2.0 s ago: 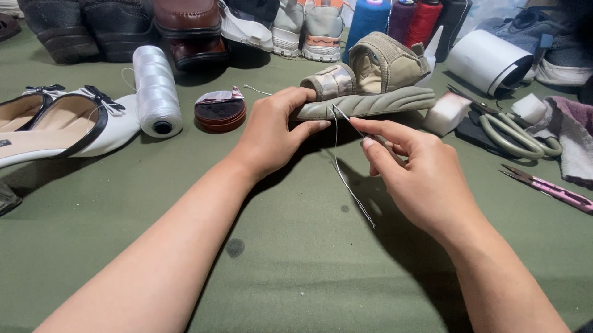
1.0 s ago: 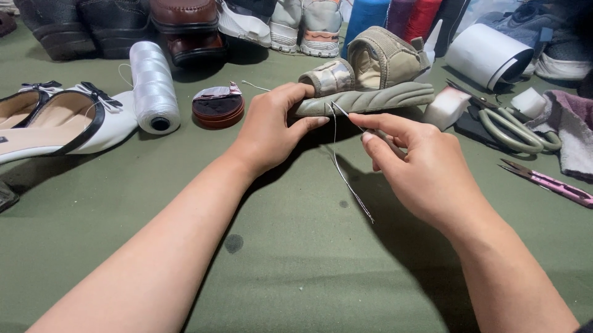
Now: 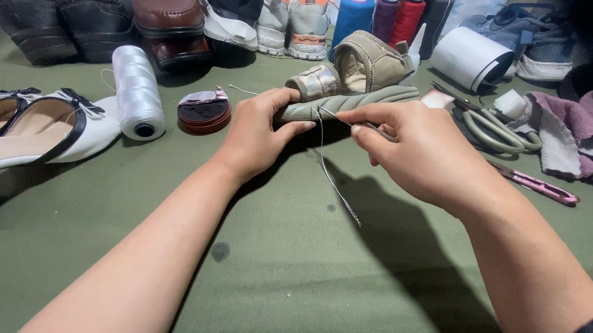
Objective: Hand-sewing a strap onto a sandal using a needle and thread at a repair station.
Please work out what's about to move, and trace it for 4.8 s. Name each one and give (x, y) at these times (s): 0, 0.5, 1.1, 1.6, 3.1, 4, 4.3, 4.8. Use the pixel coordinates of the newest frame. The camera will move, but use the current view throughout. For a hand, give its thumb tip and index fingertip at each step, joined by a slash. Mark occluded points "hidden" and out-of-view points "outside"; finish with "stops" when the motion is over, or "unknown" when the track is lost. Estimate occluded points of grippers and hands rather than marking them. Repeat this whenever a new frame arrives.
beige strap sandal: (352, 84) (353, 84) (352, 84) (347, 77) (345, 71) (345, 72) (347, 72) (347, 79)
sewing awl with wooden handle: (359, 124) (360, 126) (359, 123) (351, 108) (350, 103) (347, 109) hidden hidden
left hand: (312, 126)/(303, 105) (313, 125)/(303, 105) (312, 126)/(303, 105) (311, 126)/(303, 107) (304, 116)/(298, 100) (307, 118)/(299, 101) (305, 119)/(298, 101) (305, 123)/(298, 106)
right hand: (357, 128)/(336, 122) (358, 130)/(336, 122) (359, 124)/(335, 121) (360, 112)/(337, 116) (343, 113)/(334, 113) (346, 113)/(331, 117) (345, 125)/(338, 124) (351, 134)/(343, 135)

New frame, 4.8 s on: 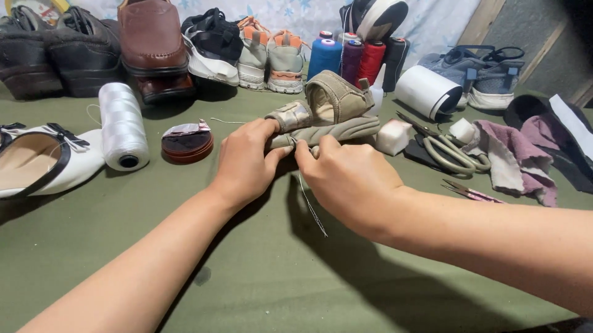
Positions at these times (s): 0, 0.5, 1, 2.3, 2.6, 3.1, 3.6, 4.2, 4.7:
beige strap sandal: (322, 111) (322, 109) (324, 111) (324, 111) (324, 110) (325, 113) (324, 109) (321, 108) (315, 99)
sewing awl with wooden handle: hidden hidden (314, 152) (313, 146) (304, 147) (316, 149) (330, 151) (306, 148) hidden
left hand: (286, 150)/(278, 135) (285, 148)/(278, 134) (288, 149)/(282, 131) (286, 150)/(280, 137) (286, 149)/(280, 136) (287, 154)/(281, 139) (286, 153)/(279, 138) (285, 146)/(281, 133) (287, 136)/(279, 127)
right hand: (325, 160)/(318, 161) (316, 153)/(313, 158) (323, 158)/(313, 148) (315, 151)/(306, 148) (314, 152)/(306, 151) (320, 159)/(312, 159) (321, 137)/(314, 148) (311, 156)/(309, 153) (325, 139)/(321, 136)

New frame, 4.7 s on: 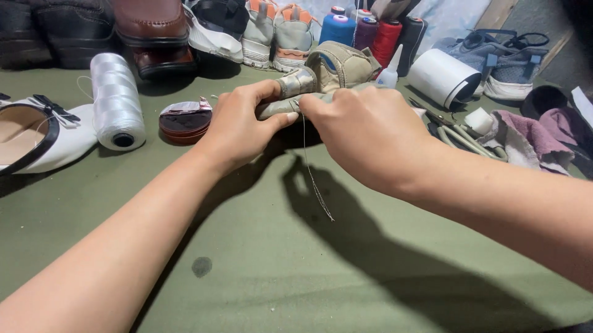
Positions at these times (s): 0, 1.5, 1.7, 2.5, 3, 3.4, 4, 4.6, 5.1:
beige strap sandal: (326, 77) (315, 78) (324, 76) (327, 82) (316, 71) (320, 75) (331, 85) (355, 85) (354, 79)
sewing awl with wooden handle: hidden (322, 107) (322, 107) (323, 106) (324, 106) (327, 110) (345, 130) (384, 146) (379, 139)
left hand: (294, 117)/(285, 106) (298, 121)/(284, 116) (297, 124)/(288, 105) (292, 117)/(284, 115) (294, 113)/(285, 109) (293, 113)/(287, 104) (313, 126)/(308, 93) (344, 96)/(353, 105) (341, 101)/(346, 113)
right hand: (336, 122)/(331, 118) (326, 110)/(323, 116) (339, 120)/(328, 117) (324, 132)/(317, 128) (312, 110)/(317, 114) (315, 98)/(319, 107) (347, 126)/(342, 131) (396, 133)/(376, 132) (379, 140)/(373, 133)

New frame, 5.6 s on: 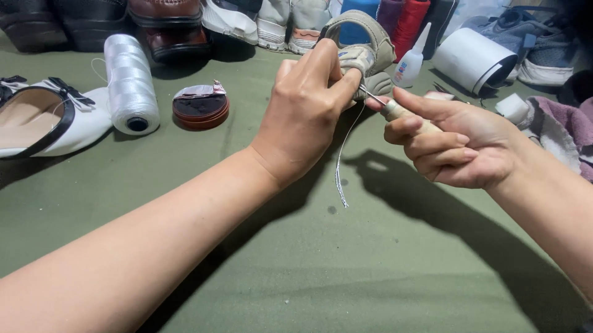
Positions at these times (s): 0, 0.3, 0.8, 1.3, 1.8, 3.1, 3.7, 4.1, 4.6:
beige strap sandal: (356, 52) (351, 55) (358, 59) (332, 84) (332, 83) (328, 101) (323, 92) (321, 88) (345, 67)
sewing awl with wooden handle: (395, 111) (376, 102) (390, 119) (355, 144) (362, 145) (356, 152) (334, 161) (335, 158) (354, 147)
left hand: (336, 80)/(338, 92) (331, 88)/(334, 88) (341, 87)/(346, 92) (296, 106)/(298, 112) (303, 111)/(298, 113) (288, 130)/(286, 141) (287, 119)/(283, 124) (287, 116)/(287, 118) (319, 94)/(324, 93)
right hand: (401, 89)/(379, 101) (372, 105)/(371, 104) (392, 111)/(381, 113) (352, 140)/(341, 138) (365, 138)/(347, 136) (350, 164)/(341, 150) (320, 167)/(322, 158) (323, 161)/(335, 121) (348, 145)/(369, 109)

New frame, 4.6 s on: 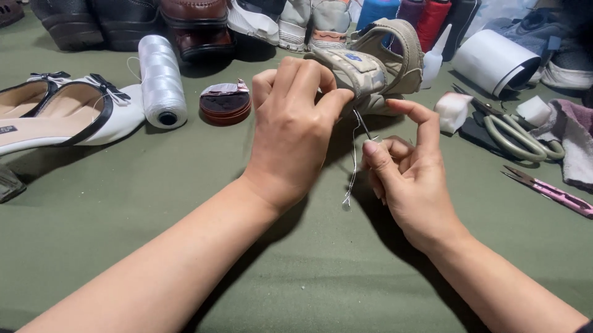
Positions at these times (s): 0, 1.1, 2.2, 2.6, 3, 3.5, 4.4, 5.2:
beige strap sandal: (367, 68) (368, 70) (363, 72) (353, 75) (354, 73) (360, 67) (359, 78) (359, 78)
sewing awl with wooden handle: (373, 145) (379, 148) (379, 150) (375, 150) (375, 148) (382, 146) (372, 152) (352, 155)
length of white thread: (355, 165) (355, 165) (352, 162) (352, 164) (352, 162) (351, 161) (350, 168) (307, 130)
left hand: (341, 94)/(345, 93) (346, 100)/(352, 96) (336, 105)/(323, 93) (328, 96)/(303, 82) (339, 101)/(306, 92) (355, 97)/(321, 87) (291, 82)/(307, 79) (310, 142)/(279, 130)
right hand: (368, 144)/(388, 109) (364, 146)/(391, 93) (359, 150)/(385, 100) (357, 153)/(386, 102) (360, 148)/(389, 104) (366, 144)/(393, 114) (357, 153)/(377, 110) (343, 161)/(353, 122)

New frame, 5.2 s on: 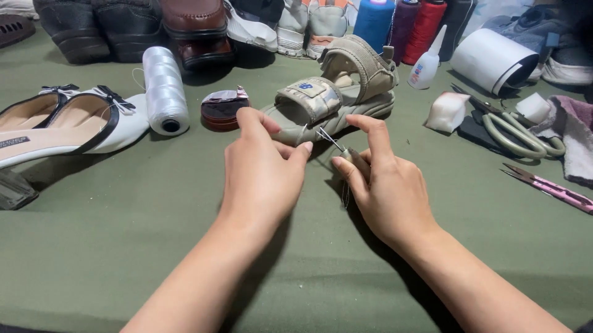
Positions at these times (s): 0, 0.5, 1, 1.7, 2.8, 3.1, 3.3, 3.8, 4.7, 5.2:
beige strap sandal: (332, 96) (331, 94) (333, 97) (333, 87) (356, 76) (356, 78) (357, 82) (357, 83) (361, 93) (362, 93)
sewing awl with wooden handle: (349, 156) (347, 157) (340, 157) (331, 144) (338, 122) (337, 129) (335, 133) (337, 135) (337, 144) (339, 148)
length of white thread: (304, 132) (269, 211) (284, 170) (311, 153) (311, 153) (327, 122) (324, 126) (330, 141) (333, 152) (336, 154)
left hand: (307, 144)/(277, 134) (297, 134)/(282, 128) (285, 129)/(283, 104) (302, 142)/(289, 111) (318, 110)/(299, 103) (316, 118)/(303, 107) (319, 122)/(303, 111) (317, 123)/(305, 111) (309, 130)/(301, 109) (290, 124)/(302, 112)
right hand: (341, 162)/(349, 124) (337, 161)/(346, 129) (326, 162)/(334, 136) (322, 145)/(331, 132) (339, 121)/(334, 123) (340, 136)/(337, 133) (337, 129)/(334, 140) (339, 132)/(335, 145) (342, 143)/(336, 153) (344, 146)/(340, 157)

